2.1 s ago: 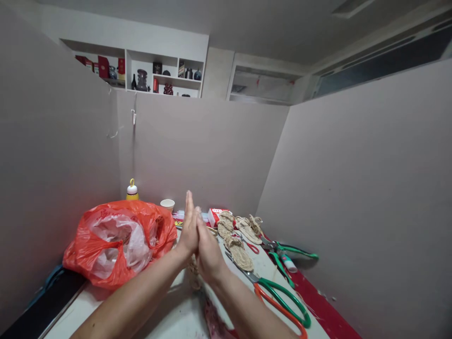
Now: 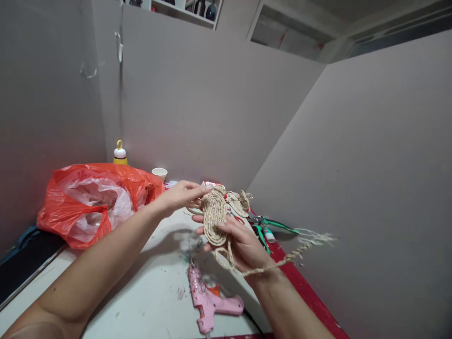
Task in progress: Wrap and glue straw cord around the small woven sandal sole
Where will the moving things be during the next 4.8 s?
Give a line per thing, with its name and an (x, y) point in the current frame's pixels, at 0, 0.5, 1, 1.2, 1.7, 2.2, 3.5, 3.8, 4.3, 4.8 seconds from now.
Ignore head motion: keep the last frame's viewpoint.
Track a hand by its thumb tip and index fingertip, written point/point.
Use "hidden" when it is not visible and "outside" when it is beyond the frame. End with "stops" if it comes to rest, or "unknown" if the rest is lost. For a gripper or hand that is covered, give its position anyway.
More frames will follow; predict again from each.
woven straw sandal sole with trailing cord: (215, 218) (213, 224) (223, 229) (220, 227) (226, 221) (230, 223) (249, 215) (253, 208) (259, 189) (280, 204)
left hand: (213, 185)/(208, 199) (228, 192)/(220, 205) (223, 189)/(217, 210) (215, 177)/(215, 186) (216, 199)/(221, 193) (219, 204)/(224, 187) (228, 192)/(229, 183) (228, 208)/(225, 196) (224, 197)/(222, 186) (235, 218)/(227, 207)
right hand: (215, 223)/(203, 215) (204, 235)/(196, 244) (207, 239)/(202, 253) (209, 236)/(203, 250) (214, 226)/(210, 214) (222, 208)/(227, 200) (223, 207)/(237, 181) (232, 202)/(247, 176) (223, 226)/(220, 211) (239, 229)/(235, 224)

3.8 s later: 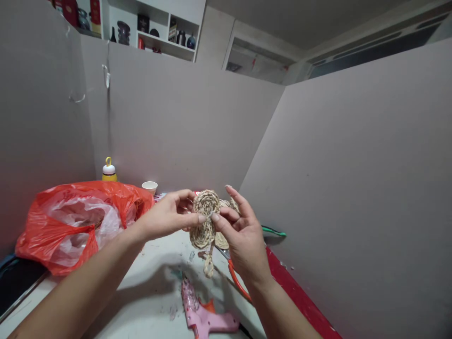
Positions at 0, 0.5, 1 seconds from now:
woven straw sandal sole with trailing cord: (205, 219) (201, 204) (201, 213)
left hand: (208, 218)/(207, 207) (205, 208)/(203, 198) (217, 228)/(210, 218)
right hand: (212, 212)/(225, 187) (206, 236)/(204, 222) (221, 238)/(218, 234)

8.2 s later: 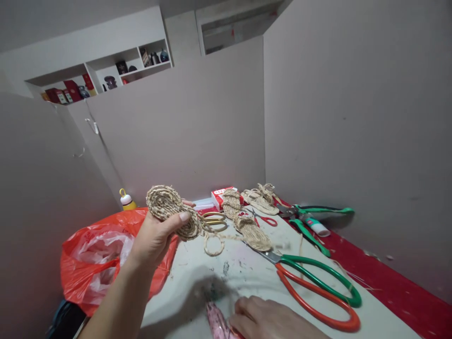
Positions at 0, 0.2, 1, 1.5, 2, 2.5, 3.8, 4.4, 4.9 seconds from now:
woven straw sandal sole with trailing cord: (173, 211) (176, 214) (186, 223) (189, 223) (189, 223) (193, 225) (193, 228) (177, 222) (164, 219)
left hand: (189, 213)/(188, 204) (193, 218)/(193, 209) (205, 227)/(202, 217) (206, 224)/(204, 215) (207, 221)/(204, 212) (218, 232)/(210, 212) (221, 242)/(214, 207) (204, 227)/(194, 197) (191, 217)/(179, 192)

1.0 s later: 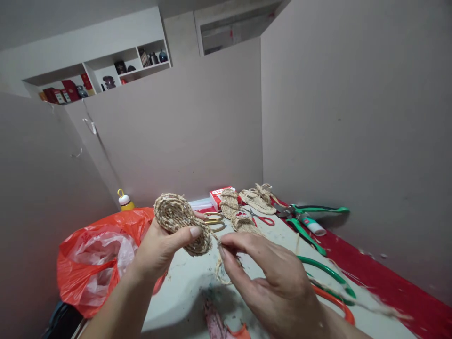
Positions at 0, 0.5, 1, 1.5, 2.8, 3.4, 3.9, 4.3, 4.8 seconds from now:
woven straw sandal sole with trailing cord: (182, 223) (185, 224) (186, 223) (190, 225) (189, 228) (173, 222) (161, 219) (143, 212) (167, 219)
left hand: (201, 227)/(198, 218) (202, 225)/(201, 215) (203, 221)/(200, 212) (214, 232)/(206, 213) (217, 242)/(210, 208) (200, 227)/(191, 197) (187, 218)/(176, 193) (168, 208)/(158, 187) (190, 228)/(185, 195)
right hand: (229, 250)/(221, 251) (229, 254)/(221, 251) (232, 250)/(225, 245) (234, 251)/(227, 254) (233, 259)/(224, 262) (216, 270)/(212, 250) (212, 284)/(211, 285) unknown

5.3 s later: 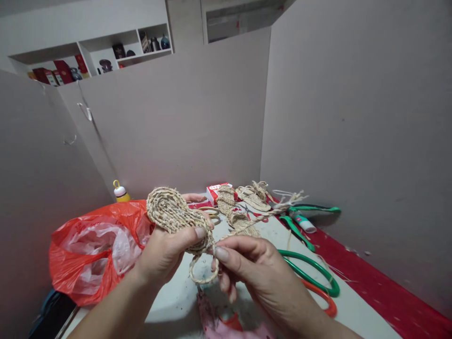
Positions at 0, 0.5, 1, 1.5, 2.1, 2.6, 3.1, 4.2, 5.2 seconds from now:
woven straw sandal sole with trailing cord: (178, 218) (176, 220) (177, 227) (179, 239) (215, 208) (223, 238) (220, 278) (216, 270) (211, 263)
left hand: (204, 230)/(196, 197) (203, 227)/(197, 209) (205, 227)/(201, 218) (206, 229)/(200, 217) (225, 232)/(217, 231) (183, 204)/(184, 196) (231, 266)/(224, 256) (235, 245)/(224, 239) (218, 228)/(210, 223)
right hand: (213, 249)/(212, 265) (213, 246)/(213, 259) (209, 250)/(211, 255) (209, 246)/(214, 255) (240, 211)/(244, 217) (249, 234)/(255, 236) (249, 260)/(249, 263) (234, 253)/(233, 253) (226, 231)/(230, 228)

